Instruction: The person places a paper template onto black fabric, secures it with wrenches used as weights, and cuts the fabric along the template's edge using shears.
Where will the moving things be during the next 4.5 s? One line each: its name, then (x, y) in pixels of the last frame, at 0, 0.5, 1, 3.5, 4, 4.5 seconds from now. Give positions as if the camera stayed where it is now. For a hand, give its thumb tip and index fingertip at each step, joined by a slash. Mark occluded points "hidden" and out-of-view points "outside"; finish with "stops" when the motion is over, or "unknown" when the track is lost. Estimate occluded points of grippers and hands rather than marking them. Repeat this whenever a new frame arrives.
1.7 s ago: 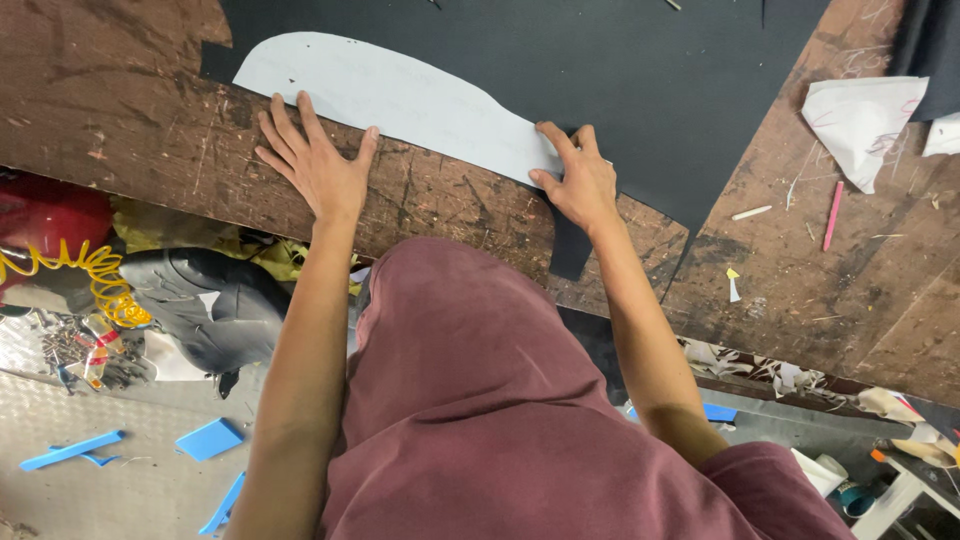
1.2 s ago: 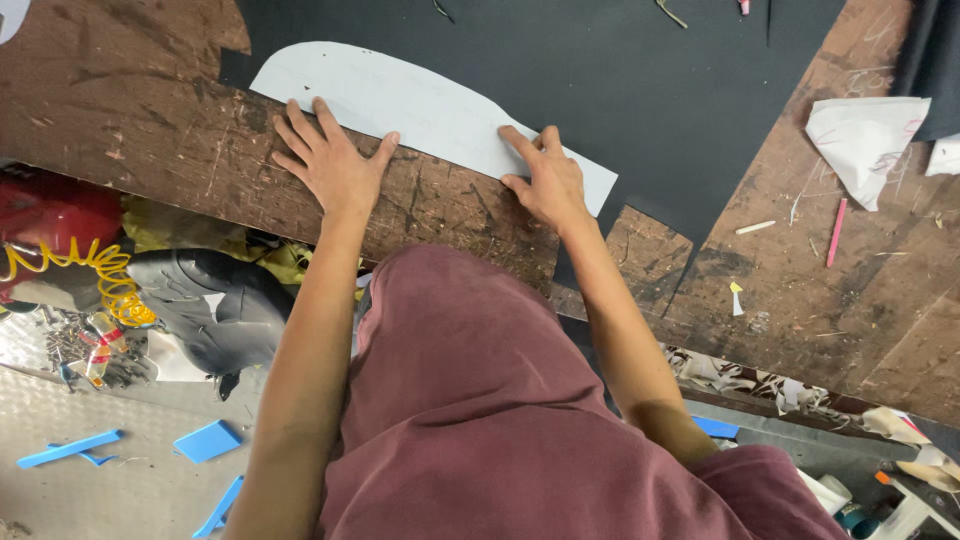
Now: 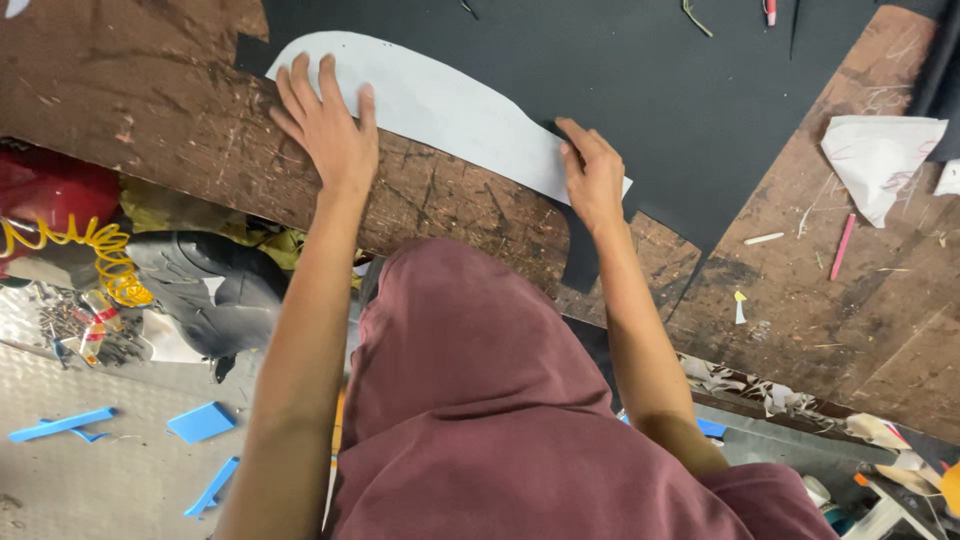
long curved white paper template: (438, 108) (460, 125) stops
right hand: (563, 146)/(562, 116) (526, 105)/(521, 69) (530, 105)/(535, 66) unknown

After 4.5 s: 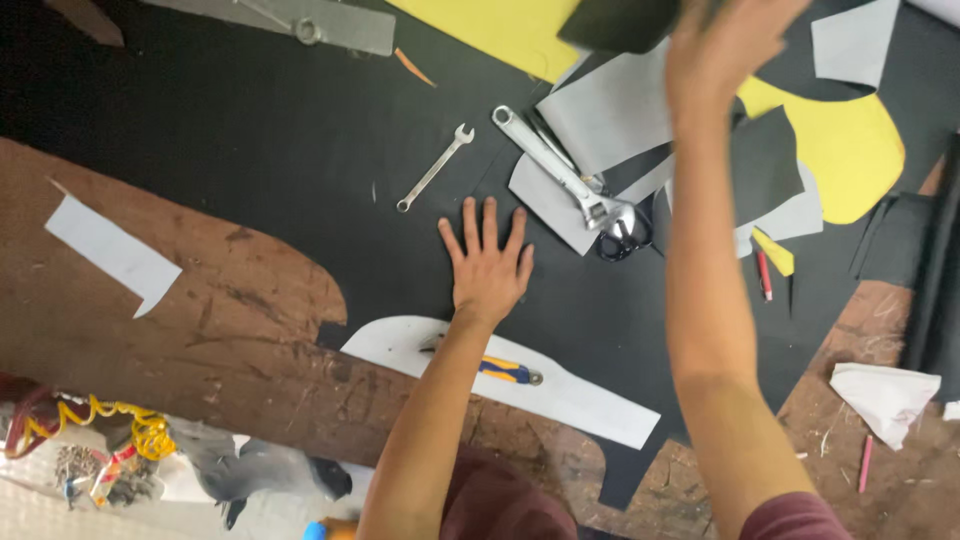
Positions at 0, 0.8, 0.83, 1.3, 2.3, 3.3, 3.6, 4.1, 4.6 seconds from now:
adjustable wrench with blue and yellow handle: (486, 364) (486, 364) (486, 364) (486, 364) (486, 364) (486, 364) (452, 351) (451, 324) (451, 324)
long silver combination wrench: (270, 15) (270, 15) (270, 15) (270, 15) (260, 145) (554, 381) (555, 386) (567, 388) (567, 388)
flat gray strip: (285, 19) (279, 86) (272, 86) (273, 124) (294, 86) stops
left hand: (533, 246)/(524, 207) (188, 100)/(141, 65) (192, 99)/(150, 66) (219, 105)/(194, 69) (277, 182)/(278, 195) (520, 390)/(533, 372) (477, 376)/(489, 357) (445, 377)/(440, 366) (554, 398)/(563, 387)

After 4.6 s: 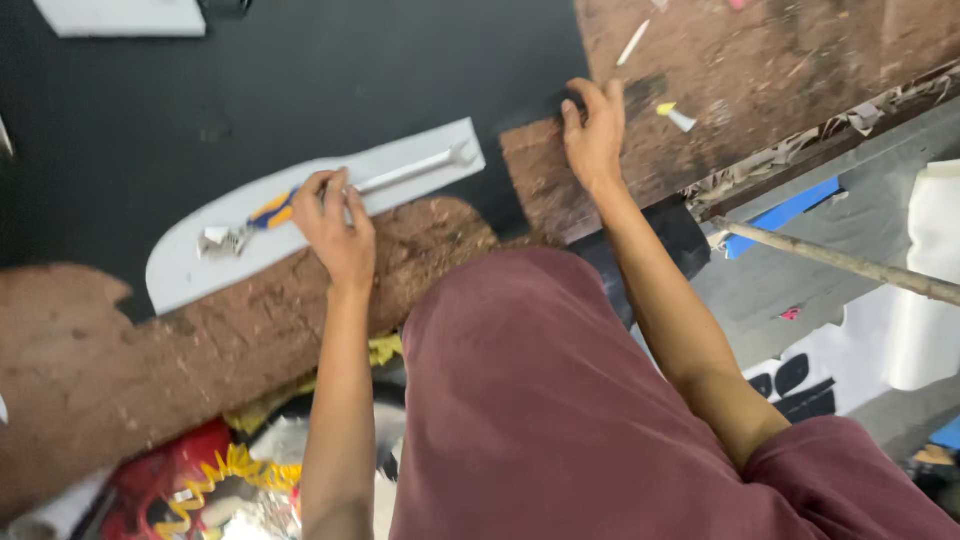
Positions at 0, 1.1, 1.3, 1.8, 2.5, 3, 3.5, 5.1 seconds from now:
white pattern sheet with red scribbles: outside outside outside outside (569, 75) (658, 42) (657, 56) (657, 22)
left hand: (352, 195)/(341, 177) outside outside outside (480, 64)/(455, 5) (616, 68)/(563, 49) (636, 88)/(620, 70) unknown
right hand: (570, 107)/(579, 84) outside outside outside (612, 44)/(613, 11) (740, 19)/outside (711, 38)/(710, 37) outside

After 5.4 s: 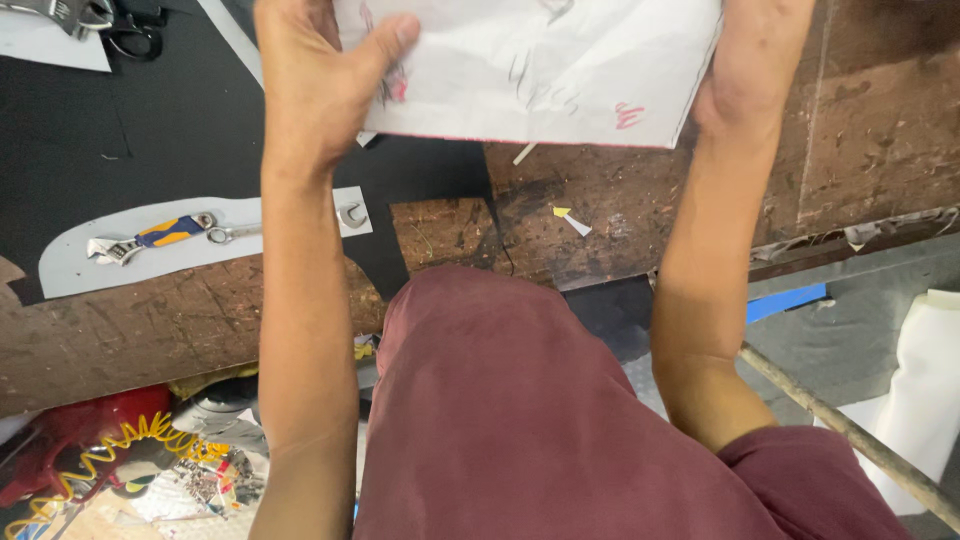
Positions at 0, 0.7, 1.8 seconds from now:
white pattern sheet with red scribbles: (533, 67) (484, 114) (481, 98)
left hand: (418, 29)/outside (440, 137)/(384, 31) (431, 96)/(417, 83)
right hand: outside (529, 81)/(527, 53) (553, 126)/(586, 24)

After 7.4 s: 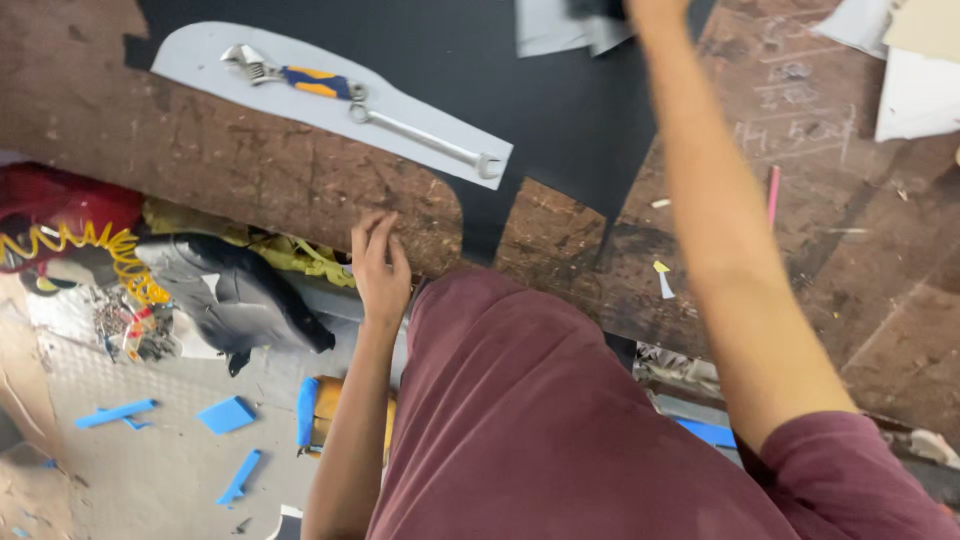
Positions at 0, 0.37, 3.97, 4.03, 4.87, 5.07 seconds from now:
black-handled shears: hidden hidden (562, 154) (570, 165) (557, 202) (556, 200)
left hand: (392, 237)/(393, 213) (369, 284)/(367, 263) (365, 92)/(366, 82) (412, 156)/(411, 143) (462, 225)/(465, 203) (465, 222)/(468, 204)

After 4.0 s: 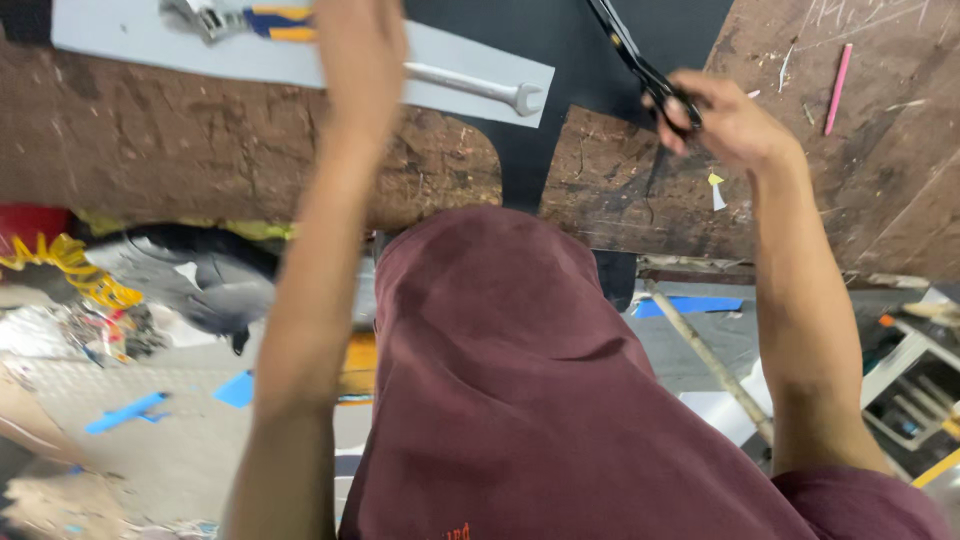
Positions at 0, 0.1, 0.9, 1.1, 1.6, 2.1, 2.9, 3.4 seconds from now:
black-handled shears: (642, 69) (649, 80) (616, 123) (615, 122) (592, 115) (557, 98) (500, 87) (498, 90)
curved black fabric offcut with gray backing: hidden hidden (501, 113) (505, 112) (510, 113) (506, 115) (536, 137) (255, 173)
left hand: (390, 4)/outside (457, 89)/(454, 70) (523, 167)/(524, 140) (526, 163)/(528, 141) (524, 168)/(529, 148) (528, 168)/(530, 153) (536, 190)/(542, 178) (246, 215)/(225, 197)
right hand: (665, 108)/(651, 108) (684, 136)/(665, 133) (685, 154)/(656, 138) (686, 152)/(655, 139) (662, 141)/(630, 128) (624, 124)/(598, 115) (562, 117)/(546, 115) (562, 123)/(541, 111)

